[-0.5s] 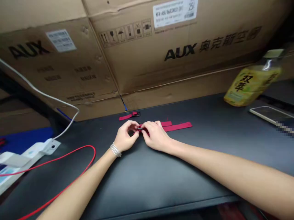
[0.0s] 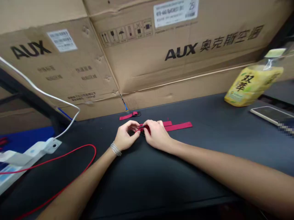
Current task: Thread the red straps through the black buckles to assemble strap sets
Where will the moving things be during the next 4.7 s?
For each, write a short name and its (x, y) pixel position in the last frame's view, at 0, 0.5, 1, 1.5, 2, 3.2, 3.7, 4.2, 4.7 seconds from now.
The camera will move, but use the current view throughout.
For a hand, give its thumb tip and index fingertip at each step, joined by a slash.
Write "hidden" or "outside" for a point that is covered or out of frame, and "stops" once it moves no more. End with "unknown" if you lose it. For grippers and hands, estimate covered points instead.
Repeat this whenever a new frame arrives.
left hand: (140, 131)/(140, 127) (141, 131)/(140, 126) (143, 132)/(140, 125) (138, 131)/(139, 125) (137, 132)/(139, 127) (140, 129)/(138, 124) (139, 128)/(138, 124) (138, 127)/(136, 124) (139, 130)/(138, 121)
right hand: (146, 129)/(144, 128) (144, 130)/(144, 130) (145, 130)/(144, 129) (142, 132)/(141, 130) (142, 132)/(141, 131) (145, 126)/(145, 127) (143, 129)/(142, 129) (140, 133)/(140, 133) (138, 136)/(136, 138)

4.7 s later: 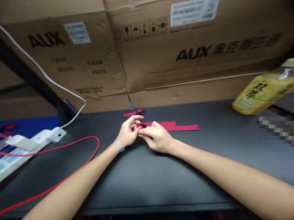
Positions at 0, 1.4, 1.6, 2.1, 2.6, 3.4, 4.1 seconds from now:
red strap: (141, 127) (144, 124) (145, 123) (147, 128) (146, 126) stops
left hand: (143, 127)/(143, 119) (137, 117)/(142, 124) (137, 117)/(144, 122) (144, 123)/(146, 122) (142, 122)/(144, 124) (142, 122)/(145, 125) (144, 122)/(145, 120)
right hand: (143, 134)/(140, 135) (148, 127)/(148, 130) (147, 127)/(147, 128) (143, 131)/(142, 126) (142, 128)/(144, 128) (143, 129)/(147, 130) (144, 128)/(146, 123)

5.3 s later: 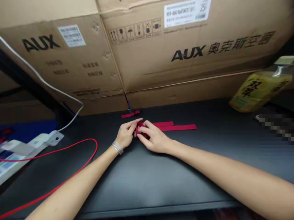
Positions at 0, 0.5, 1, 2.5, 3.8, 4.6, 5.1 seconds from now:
red strap: (141, 126) (141, 126) (135, 124) (136, 143) (144, 129) stops
left hand: (137, 121)/(142, 119) (135, 119)/(140, 119) (133, 118)/(139, 117) (134, 118)/(139, 117) (140, 124)/(143, 125) (140, 124)/(141, 126) (143, 129)/(143, 127)
right hand: (139, 136)/(138, 136) (139, 137)/(137, 135) (136, 150)/(135, 149) (131, 186)/(133, 182) (141, 139)/(144, 124) (143, 131)/(143, 131) (145, 130)/(143, 130)

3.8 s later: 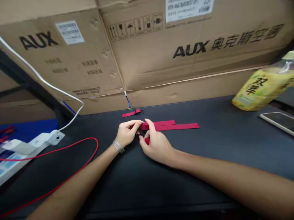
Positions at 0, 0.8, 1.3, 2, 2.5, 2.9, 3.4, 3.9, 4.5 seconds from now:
left hand: (141, 123)/(144, 124) (141, 123)/(142, 125) (144, 128)/(144, 126) (145, 128)/(142, 126) (144, 127)/(145, 124) (145, 128)/(145, 125) (143, 125)/(145, 124) stops
right hand: (142, 138)/(145, 123) (144, 130)/(144, 130) (146, 129)/(144, 129) (146, 130)/(145, 130) (146, 131)/(144, 129) (145, 131)/(143, 130) (143, 131)/(143, 129) (144, 130)/(143, 126) (149, 128)/(147, 123)

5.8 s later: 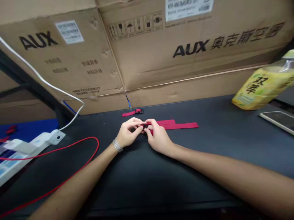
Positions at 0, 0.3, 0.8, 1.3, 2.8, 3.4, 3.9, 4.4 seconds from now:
left hand: (142, 128)/(147, 125) (143, 126)/(145, 124) (141, 124)/(141, 122) (143, 130)/(146, 125) (143, 128)/(146, 122) (143, 127)/(146, 125) (143, 128)/(145, 122) (144, 128)/(146, 125)
right hand: (147, 130)/(144, 123) (146, 129)/(143, 126) (143, 129)/(144, 129) (143, 128)/(144, 131) (144, 122)/(145, 129) (144, 123)/(144, 131) (144, 123)/(144, 129) (146, 123)/(149, 123)

